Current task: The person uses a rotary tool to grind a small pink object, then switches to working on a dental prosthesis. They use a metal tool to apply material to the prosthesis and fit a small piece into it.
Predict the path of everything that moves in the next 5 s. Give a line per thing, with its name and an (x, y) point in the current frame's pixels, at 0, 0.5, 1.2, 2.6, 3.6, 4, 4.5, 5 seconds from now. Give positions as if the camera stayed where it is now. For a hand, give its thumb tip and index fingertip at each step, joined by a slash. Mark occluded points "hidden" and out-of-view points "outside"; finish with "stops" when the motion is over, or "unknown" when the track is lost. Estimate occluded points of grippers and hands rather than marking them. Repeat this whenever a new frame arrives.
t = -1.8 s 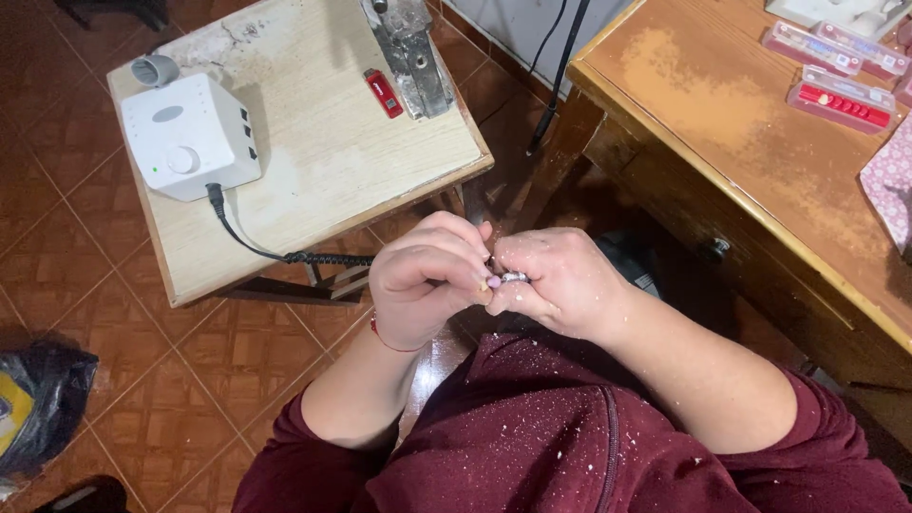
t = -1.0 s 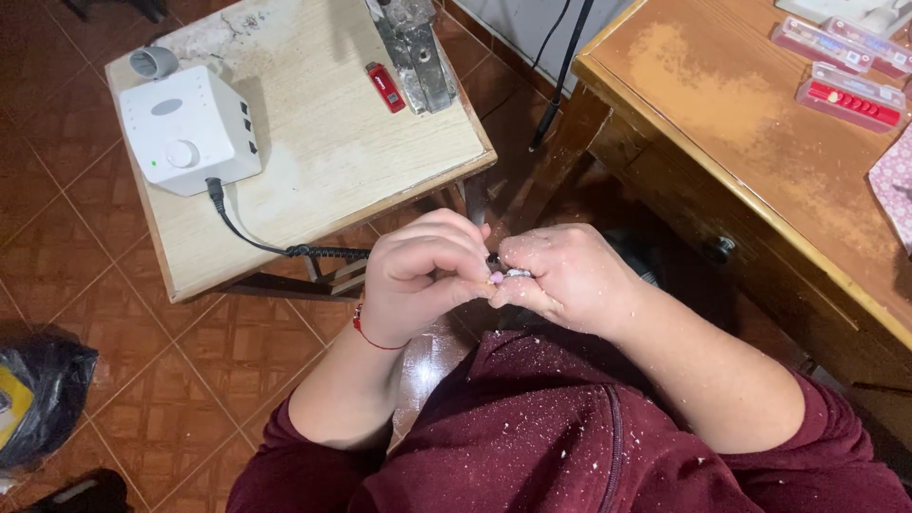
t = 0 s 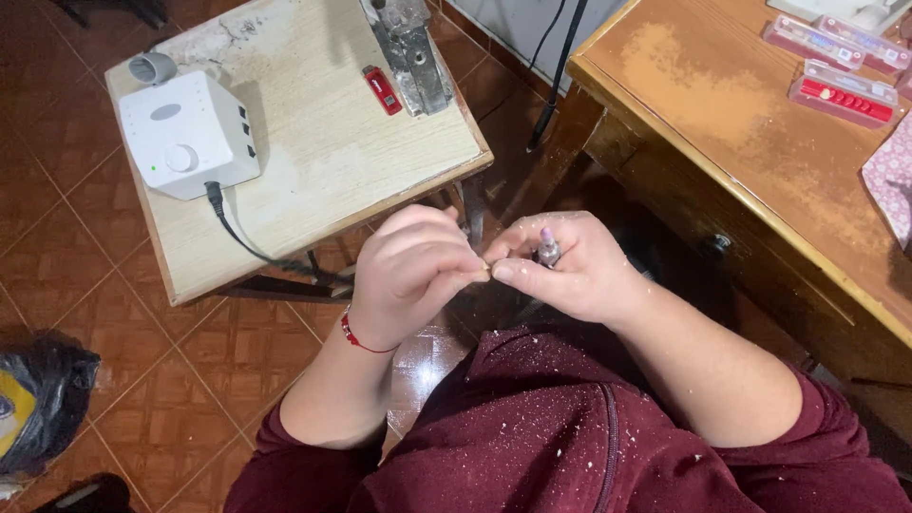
rotary tool handpiece with pink bur: (547, 252) (533, 253) (528, 196) (322, 136) hidden hidden hidden hidden
left hand: (489, 277)/(475, 268) (488, 278)/(485, 269) (354, 159)/(354, 161) (352, 177)/(299, 127) (519, 222)/(527, 180) outside outside outside
right hand: (501, 273)/(500, 269) (500, 272)/(499, 269) (504, 208)/(521, 207) (486, 196)/(509, 114) outside outside outside outside

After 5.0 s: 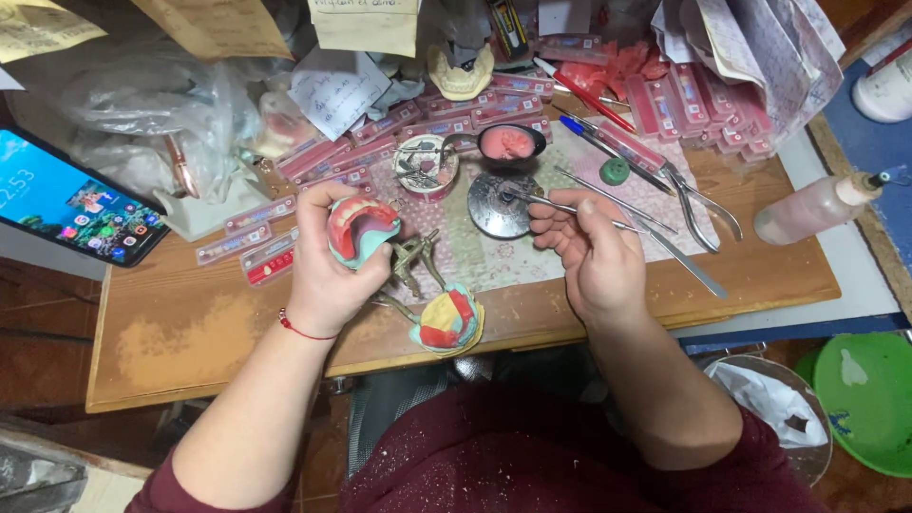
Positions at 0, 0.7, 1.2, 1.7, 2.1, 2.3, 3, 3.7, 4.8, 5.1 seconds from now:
dental articulator with wax denture models: (403, 266) (417, 246) (419, 248) (419, 250) (420, 250) (417, 246) (407, 240) (408, 238) (406, 239) (399, 242)
metal wax spatula: (581, 212) (591, 199) (576, 173) (575, 168) (593, 182) (579, 199) (561, 242) (545, 284) (542, 293) (600, 182)
left hand: (388, 249)/(353, 196) (405, 228)/(365, 165) (407, 226)/(369, 170) (407, 229)/(370, 171) (408, 228)/(372, 170) (404, 223)/(367, 166) (389, 215)/(349, 155) stops
right hand: (589, 203)/(557, 197) (607, 190)/(570, 182) (598, 164)/(570, 162) (606, 160)/(570, 158) (622, 171)/(586, 170) (609, 188)/(578, 187) (609, 230)/(572, 230) (555, 299)/(534, 277) (557, 301)/(540, 284) (603, 177)/(583, 166)

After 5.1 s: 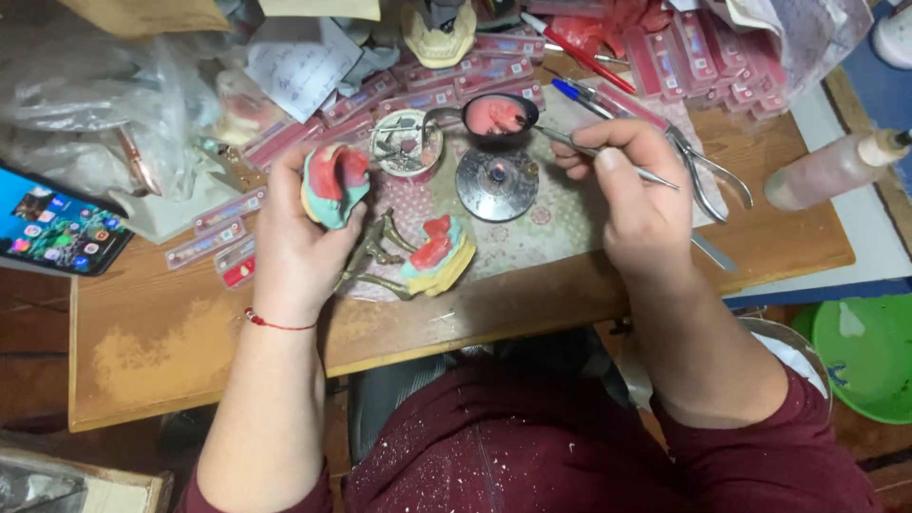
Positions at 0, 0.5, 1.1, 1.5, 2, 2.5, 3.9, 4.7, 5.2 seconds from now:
small artificial tooth: hidden hidden hidden hidden hidden hidden (408, 261) (391, 296) (382, 315)
dental articulator with wax denture models: (383, 232) (378, 235) (395, 233) (408, 222) (402, 235) (396, 248) (396, 248) (392, 241) (398, 239)
metal wax spatula: (601, 157) (592, 198) (586, 220) stops
left hand: (364, 207)/(322, 148) (369, 211)/(333, 167) (387, 215)/(358, 163) (341, 259)/(293, 206) outside outside (396, 264)/(389, 252) (345, 295)/(344, 286) (370, 319)/(372, 308)
right hand: (605, 151)/(582, 139) (602, 255)/(586, 189) (490, 281)/(489, 249) (439, 305)/(439, 233) unknown

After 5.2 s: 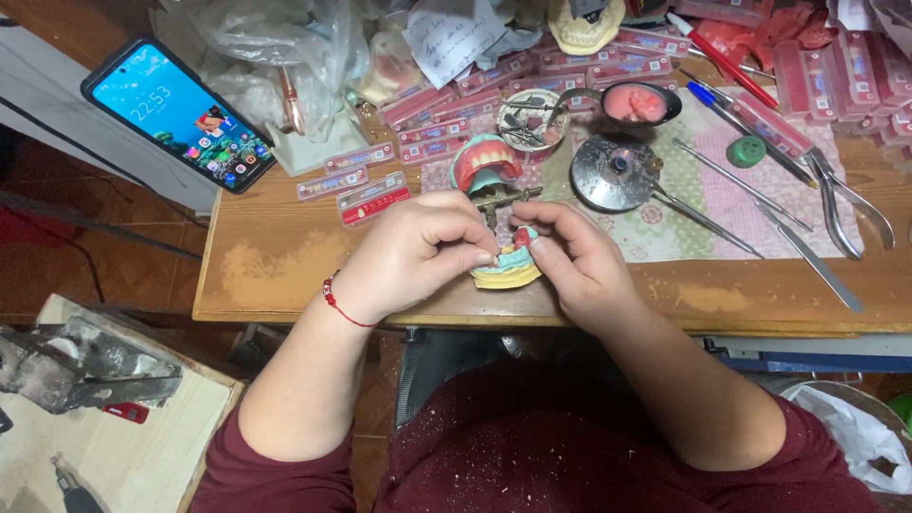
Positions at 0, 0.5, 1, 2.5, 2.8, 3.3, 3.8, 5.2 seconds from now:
right hand: (535, 244)/(520, 212) (533, 242)/(516, 210) (534, 241)/(517, 210) (514, 278)/(516, 197) (513, 278)/(520, 192) (510, 279)/(520, 195) (510, 277)/(519, 194) (511, 278)/(541, 177)

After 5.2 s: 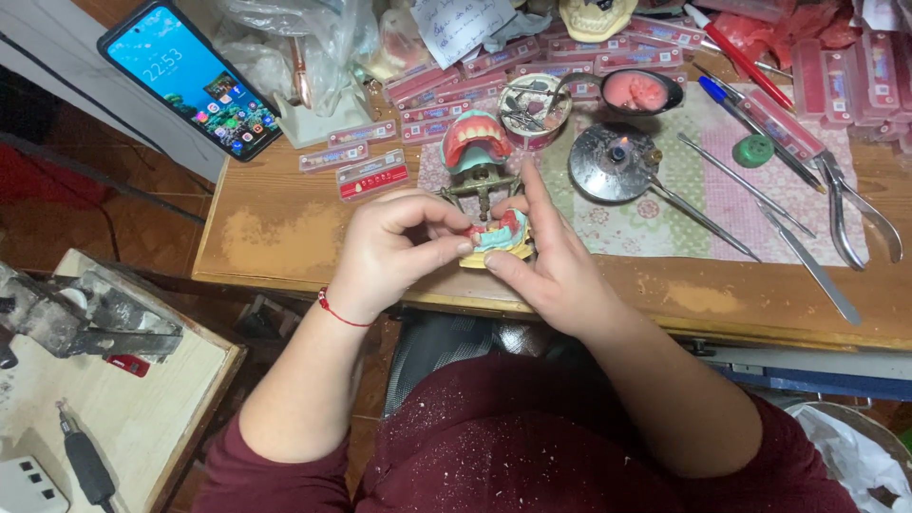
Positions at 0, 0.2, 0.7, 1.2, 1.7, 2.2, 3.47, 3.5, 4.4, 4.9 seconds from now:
dental articulator with wax denture models: (486, 191) (485, 192) (483, 194) (485, 192) (484, 193) (485, 215) (522, 222) (524, 226) stops
metal wax spatula: (697, 217) (697, 217) (697, 217) (697, 217) (697, 217) hidden (690, 194) (689, 193) (644, 253) (614, 241)
left hand: (466, 244)/(461, 226) (465, 243)/(459, 223) (460, 235)/(446, 229) (429, 233)/(413, 206) (435, 128)/(492, 111) (461, 180)/(489, 131) (536, 199)/(536, 150) stops
right hand: (492, 260)/(530, 162) (491, 265)/(532, 164) (494, 264)/(534, 164) (523, 280)/(576, 169) (497, 284)/(549, 172) (521, 287)/(564, 178) (701, 176)/(672, 171) (701, 177)/(671, 171) (611, 232)/(612, 225) (583, 218)/(603, 221)

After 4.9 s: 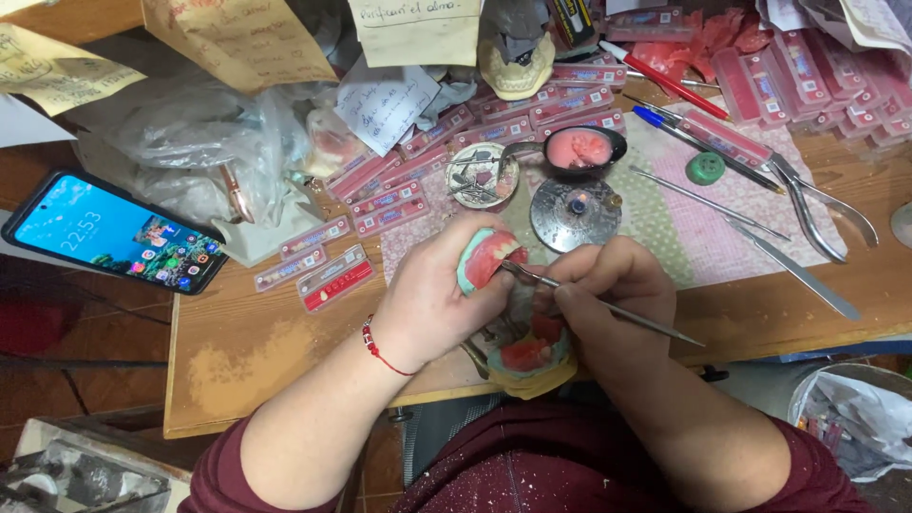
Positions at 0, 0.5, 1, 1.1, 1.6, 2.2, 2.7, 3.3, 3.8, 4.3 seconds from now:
dental articulator with wax denture models: (510, 311) (512, 310) (513, 309) (512, 309) (514, 310) (514, 311) (510, 311) (512, 322) (520, 334) (513, 316)
metal wax spatula: (601, 304) (603, 302) (602, 303) (601, 304) (601, 303) (595, 315) (576, 352) (524, 258) (474, 291) (630, 105)
left hand: (508, 282)/(504, 232) (510, 282)/(505, 233) (512, 280)/(507, 232) (512, 280)/(505, 229) (510, 279)/(504, 229) (513, 278)/(504, 236) (507, 286)/(503, 239) (508, 289)/(501, 245) (520, 298)/(509, 223) (504, 293)/(502, 245)
right hand: (565, 291)/(586, 290) (573, 289)/(593, 291) (567, 288)/(590, 294) (567, 287)/(592, 291) (566, 287)/(591, 294) (549, 295)/(570, 302) (515, 328)/(543, 324) (502, 298)/(513, 279) (493, 303)/(481, 292) (583, 138)/(622, 109)

